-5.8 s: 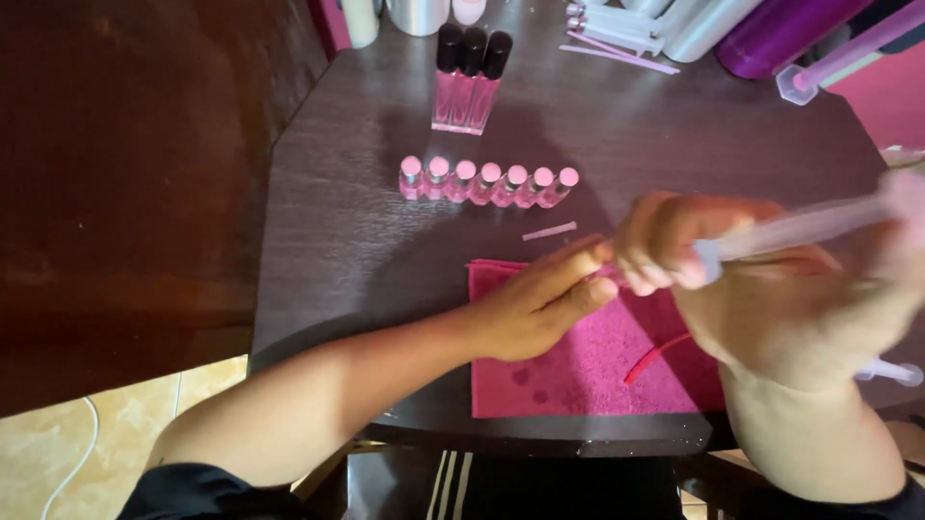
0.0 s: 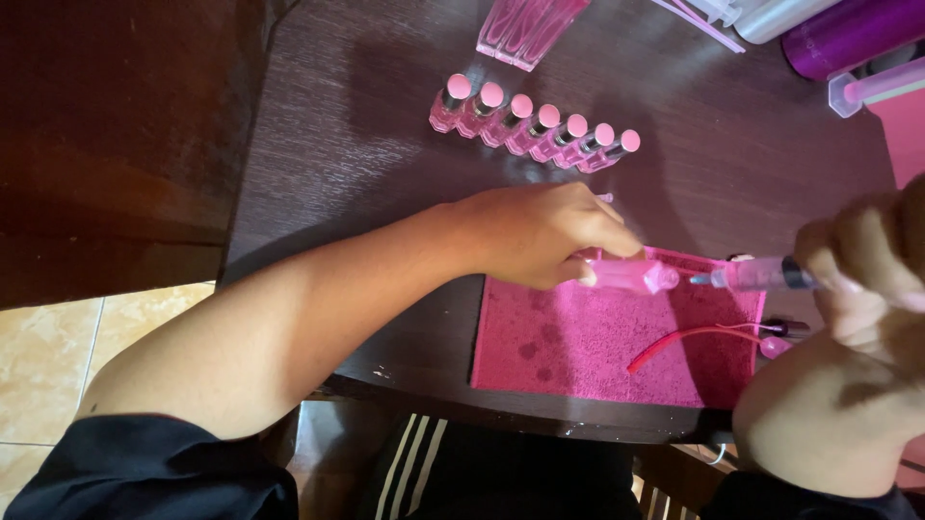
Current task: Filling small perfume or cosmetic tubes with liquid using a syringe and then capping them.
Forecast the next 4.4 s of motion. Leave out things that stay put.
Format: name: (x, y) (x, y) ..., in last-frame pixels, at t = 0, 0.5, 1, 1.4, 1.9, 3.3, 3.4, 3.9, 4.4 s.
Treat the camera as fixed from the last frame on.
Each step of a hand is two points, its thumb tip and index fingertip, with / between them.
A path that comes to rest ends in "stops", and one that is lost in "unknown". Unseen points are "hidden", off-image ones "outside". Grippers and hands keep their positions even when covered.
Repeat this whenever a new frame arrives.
small syringe with needle: (788, 273) (813, 227) (812, 215) (821, 205) hidden (846, 196) (844, 196) (815, 214) (755, 262)
open glass perfume bottle: (624, 273) (627, 266) (625, 268) (628, 264) (635, 259) (635, 256) (636, 256) (633, 261) (621, 270)
left hand: (583, 250)/(572, 250) (581, 248)/(579, 251) (579, 247)/(575, 252) (585, 254)/(587, 258) (605, 271)/(626, 257) (609, 275)/(642, 243) (608, 275)/(637, 249) (603, 273)/(602, 259) (586, 268)/(578, 262)

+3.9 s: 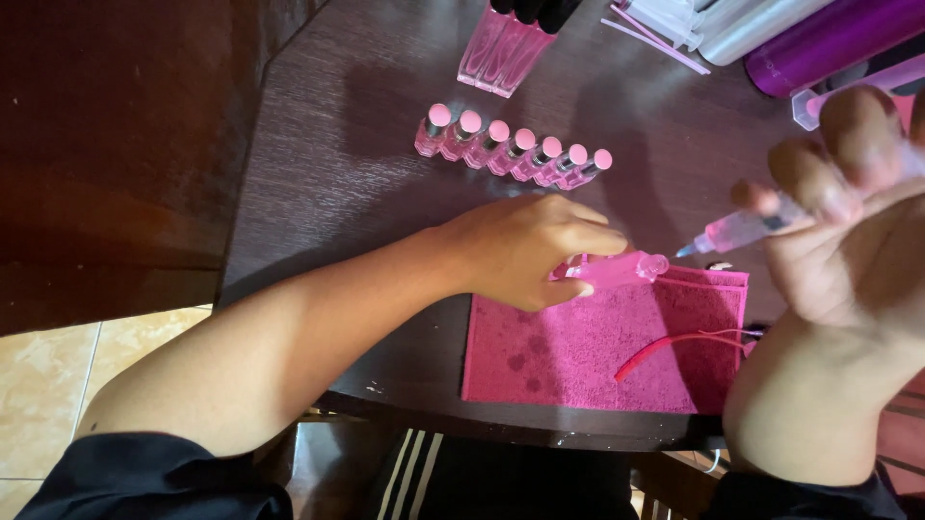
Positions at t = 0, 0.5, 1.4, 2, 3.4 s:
small syringe with needle: (773, 220) (720, 266) stops
left hand: (585, 281)/(583, 268) (570, 278)/(561, 271) stops
right hand: outside (907, 225)/(891, 264) (907, 236)/(892, 272) (908, 227)/(895, 264) (897, 230)/(888, 267)

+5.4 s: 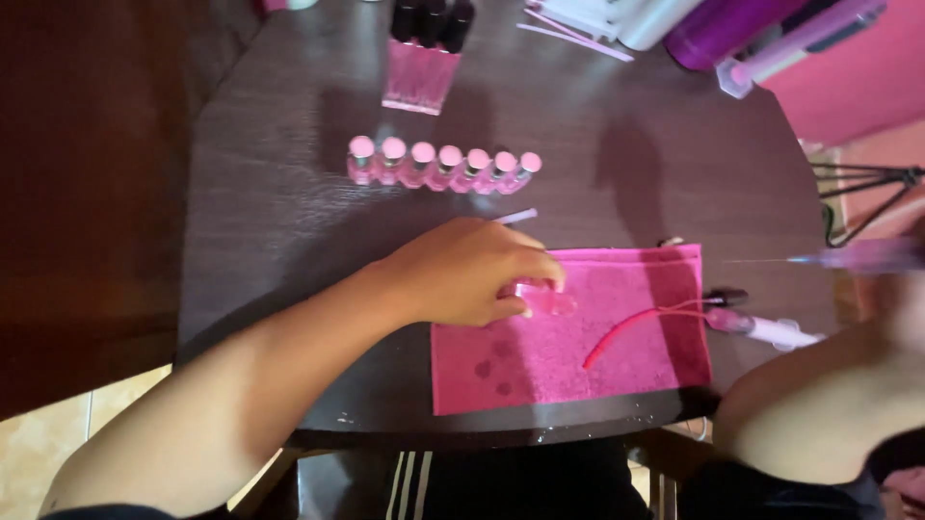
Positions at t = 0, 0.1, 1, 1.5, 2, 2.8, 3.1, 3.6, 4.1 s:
small syringe with needle: hidden (814, 265) (679, 268) (677, 258) (674, 265) (697, 257) (730, 255) outside outside
open glass perfume bottle: (541, 300) (546, 300) (540, 290) (542, 291) (541, 291) (539, 295) (567, 301) stops
left hand: (521, 306)/(549, 293) (524, 314)/(554, 293) (524, 304)/(531, 295) (521, 313)/(540, 283) (521, 314)/(538, 285) (511, 311)/(546, 280) (492, 300)/(535, 263) (423, 320)/(431, 271) (268, 280)/(168, 223)

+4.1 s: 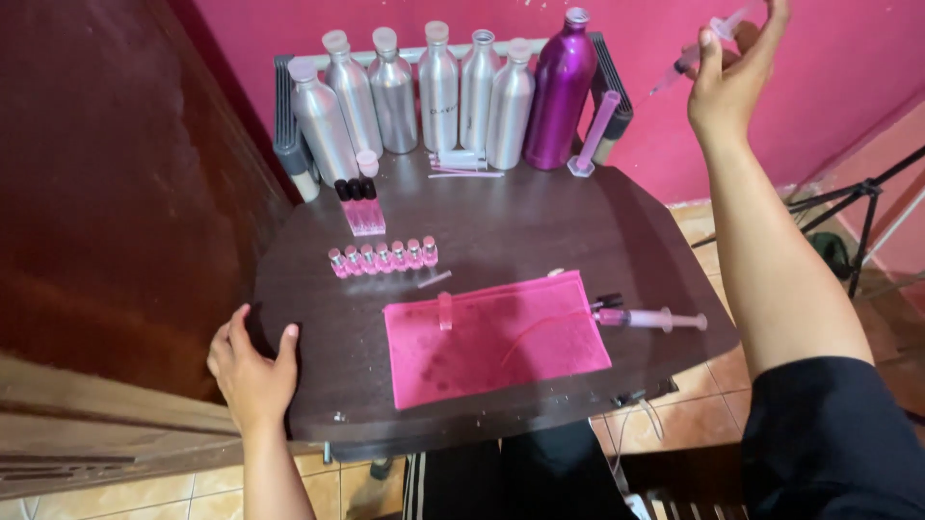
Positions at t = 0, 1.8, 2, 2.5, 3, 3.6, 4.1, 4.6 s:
small syringe with needle: (708, 43) (655, 162) (570, 205) (539, 225) (517, 232) (500, 259) (492, 275) (622, 258)
clear needle cap: (434, 279) (434, 279) (430, 282) (427, 253) (433, 256) (436, 266) (436, 277) (580, 263)
left hand: (289, 331)/(243, 308) (401, 290)/(402, 287) (417, 292)/(412, 288) (412, 262)/(408, 259) (415, 261)/(413, 262) (424, 270)/(429, 267) (417, 279)/(420, 272) (375, 327)/(350, 290)
right hand: (716, 27)/outside (702, 148)/(695, 152) (595, 187)/(617, 184) (559, 213)/(585, 206) (534, 220)/(559, 212) (513, 254)/(539, 237) (501, 277)/(515, 235) (650, 260)/(629, 247)

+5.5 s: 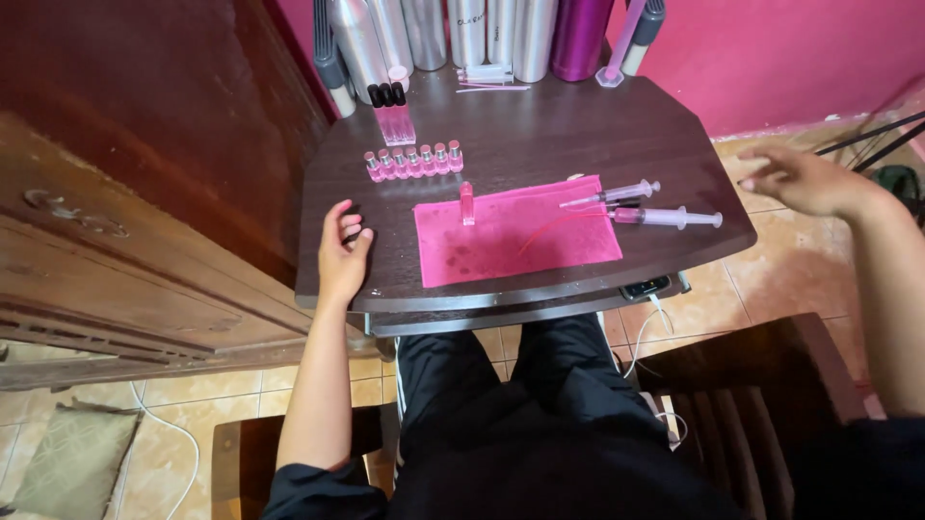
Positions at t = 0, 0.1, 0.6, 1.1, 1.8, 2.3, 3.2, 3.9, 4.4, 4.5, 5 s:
open glass perfume bottle: (467, 204) (467, 204) (467, 204) (467, 204) (467, 204) (467, 204) (467, 204) (467, 204) (467, 204) (467, 204) (444, 210)
black spray cap with dip tube: (626, 205) (626, 205) (626, 205) (626, 205) (626, 205) (619, 213) (484, 144) (469, 156) (481, 163) (485, 166) (519, 151)
left hand: (367, 232)/(351, 205) (374, 240)/(364, 210) (359, 361)/(359, 295) (359, 357)/(360, 293) (363, 354)/(362, 292) (360, 355)/(360, 291) (357, 356)/(359, 293) (375, 340)/(365, 280) (436, 233)/(423, 181) (409, 237)/(407, 199) (426, 208)/(431, 196)
right hand: (745, 183)/(738, 159) (758, 211)/(751, 189) (714, 302)/(716, 269) (712, 299)/(714, 271) (655, 206)/(670, 204) (615, 199)/(654, 200) (481, 152)/(498, 127) (468, 163)/(483, 140) (480, 173)/(494, 150) (483, 176)/(495, 153) (514, 161)/(531, 137)

